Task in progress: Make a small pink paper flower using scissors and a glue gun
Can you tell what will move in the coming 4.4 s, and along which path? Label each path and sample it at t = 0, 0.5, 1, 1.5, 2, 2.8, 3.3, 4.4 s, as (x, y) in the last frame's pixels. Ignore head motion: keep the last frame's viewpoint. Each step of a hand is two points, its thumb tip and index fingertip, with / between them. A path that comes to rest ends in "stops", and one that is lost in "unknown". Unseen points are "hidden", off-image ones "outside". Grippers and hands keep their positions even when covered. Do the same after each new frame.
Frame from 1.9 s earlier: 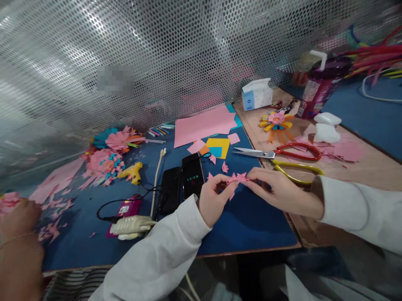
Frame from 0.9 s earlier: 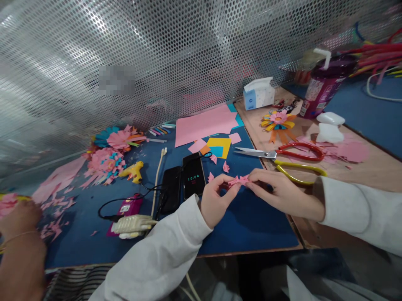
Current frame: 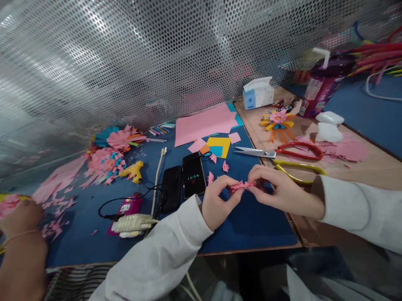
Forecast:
pink folded paper flower: (241, 186) (240, 188) (243, 191) (260, 213) (262, 218) (260, 216) (257, 214) (254, 213)
left hand: (244, 189)/(242, 191) (248, 192)/(244, 191) (253, 203)/(251, 195) (260, 229)/(264, 210) (254, 227)/(264, 206) (249, 222)/(260, 204) (258, 222)/(262, 204) (254, 214)/(255, 212)
right hand: (250, 188)/(250, 188) (249, 187)/(252, 190) (252, 186)/(255, 189) (273, 209)/(272, 212) (273, 212)/(271, 214) (272, 210)/(269, 212) (269, 210)/(265, 211) (262, 210)/(259, 211)

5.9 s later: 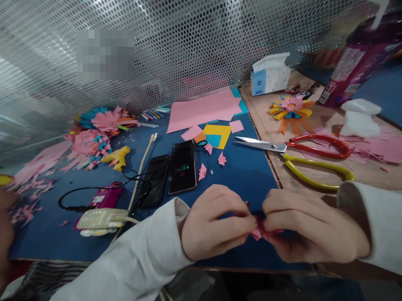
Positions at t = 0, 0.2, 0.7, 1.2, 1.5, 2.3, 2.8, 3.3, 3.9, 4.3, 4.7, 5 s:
pink folded paper flower: (260, 232) (259, 233) (259, 231) (261, 233) (260, 234) (260, 232) (261, 230) (259, 227) (250, 202) (246, 199) stops
left hand: (255, 235)/(258, 227) (252, 235)/(257, 227) (257, 237)/(257, 229) (258, 237)/(256, 229) (259, 238)/(257, 229) (260, 239)/(258, 229) (257, 238)/(257, 230) (255, 228)/(256, 227) (251, 208)/(245, 207) (247, 201)/(241, 204) (246, 198)/(240, 201) (249, 201)/(241, 205)
right hand: (267, 226)/(265, 229) (267, 225)/(263, 231) (272, 223)/(265, 232) (274, 224)/(267, 233) (272, 224)/(265, 233) (276, 225)/(270, 237) (274, 224)/(267, 232) (269, 226)/(262, 222) (256, 209)/(265, 221) (252, 197)/(258, 214) (249, 196)/(257, 213) (251, 200)/(257, 213)

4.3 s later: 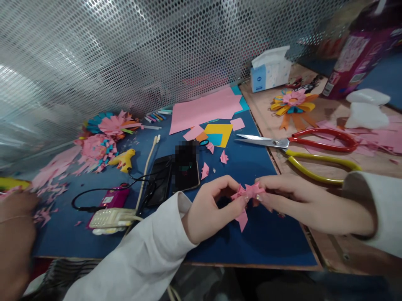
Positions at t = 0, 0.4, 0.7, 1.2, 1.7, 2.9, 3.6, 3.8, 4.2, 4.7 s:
pink folded paper flower: (248, 196) (246, 194) (248, 195) (249, 195) (247, 195) (245, 208) (247, 208) (248, 204) (249, 199) (249, 197)
left hand: (250, 198)/(243, 201) (249, 195)/(243, 198) (252, 198)/(244, 202) (252, 199)/(244, 204) (251, 198)/(244, 201) (249, 193)/(246, 194) (249, 193)/(249, 191) (244, 190)/(243, 193) (254, 199)/(245, 178) (251, 198)/(250, 184)

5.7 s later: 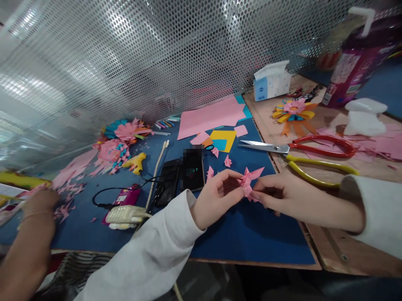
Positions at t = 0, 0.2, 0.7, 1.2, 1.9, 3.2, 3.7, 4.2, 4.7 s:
pink folded paper flower: (248, 183) (245, 183) (245, 184) (245, 185) (226, 168) hidden hidden (179, 113) (288, 174)
yellow glue gun: (136, 162) (136, 162) (136, 162) (136, 162) (136, 162) hidden hidden (196, 110) (306, 141)
left hand: (249, 191)/(245, 182) (246, 193)/(243, 176) (244, 190)/(242, 176) (237, 192)/(239, 169) (233, 170)/(223, 158) unknown
right hand: (252, 196)/(254, 206) (252, 195)/(255, 206) (253, 195)/(255, 206) (255, 196)/(257, 207) (249, 187)/(257, 201) (255, 199)/(252, 207) (255, 198)/(251, 207) (269, 157)/(252, 159) (287, 157)/(254, 156)

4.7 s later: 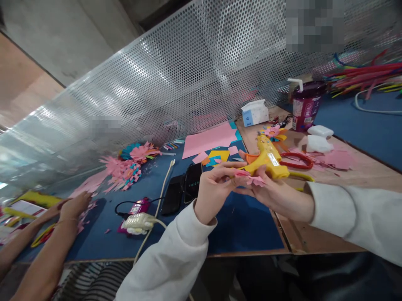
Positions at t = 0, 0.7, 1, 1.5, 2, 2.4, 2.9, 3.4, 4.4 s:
pink folded paper flower: (250, 177) (216, 165) (215, 168) (215, 170) (216, 172) (216, 173) (217, 173) (216, 172) (209, 167)
yellow glue gun: (267, 157) (270, 167) (262, 180) (261, 181) (261, 181) (262, 182) (262, 183) (261, 183) (260, 177)
left hand: (247, 178)/(246, 178) (214, 163)/(214, 164) (214, 164)/(212, 165) (215, 168)/(213, 169) (217, 169)/(215, 170) (217, 170)/(215, 170) (217, 171)/(215, 170) (215, 172)/(214, 171) (208, 165)/(206, 166)
right hand: (251, 168)/(234, 168) (250, 181)/(241, 180) (243, 188)/(239, 196) (244, 189)/(244, 202) (245, 191)/(250, 207) (244, 192)/(251, 209) (243, 192)/(252, 209) (241, 194)/(250, 207) (242, 185)/(243, 195)

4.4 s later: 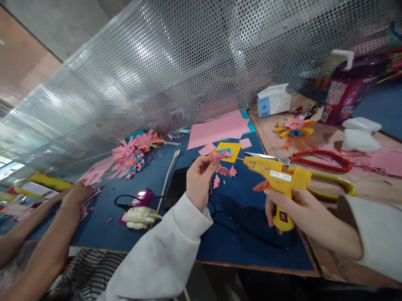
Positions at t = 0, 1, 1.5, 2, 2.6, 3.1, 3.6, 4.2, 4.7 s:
pink folded paper flower: (219, 162) (162, 159) (148, 157) (186, 160) (200, 159) (221, 172) (223, 172) (231, 181) (233, 178)
yellow glue gun: (278, 177) (187, 168) (152, 165) (158, 164) stops
small folded pink paper petal: (217, 181) (217, 181) (217, 181) (217, 181) (224, 187) (245, 188) (241, 186) (244, 182) (248, 174)
left hand: (218, 159)/(215, 160) (147, 145)/(175, 150) (142, 144)/(145, 150) (180, 147)/(182, 153) (195, 152)/(196, 154) (217, 162)/(219, 165) (220, 165)/(217, 169) (231, 176)/(224, 178) (234, 174)/(230, 176)

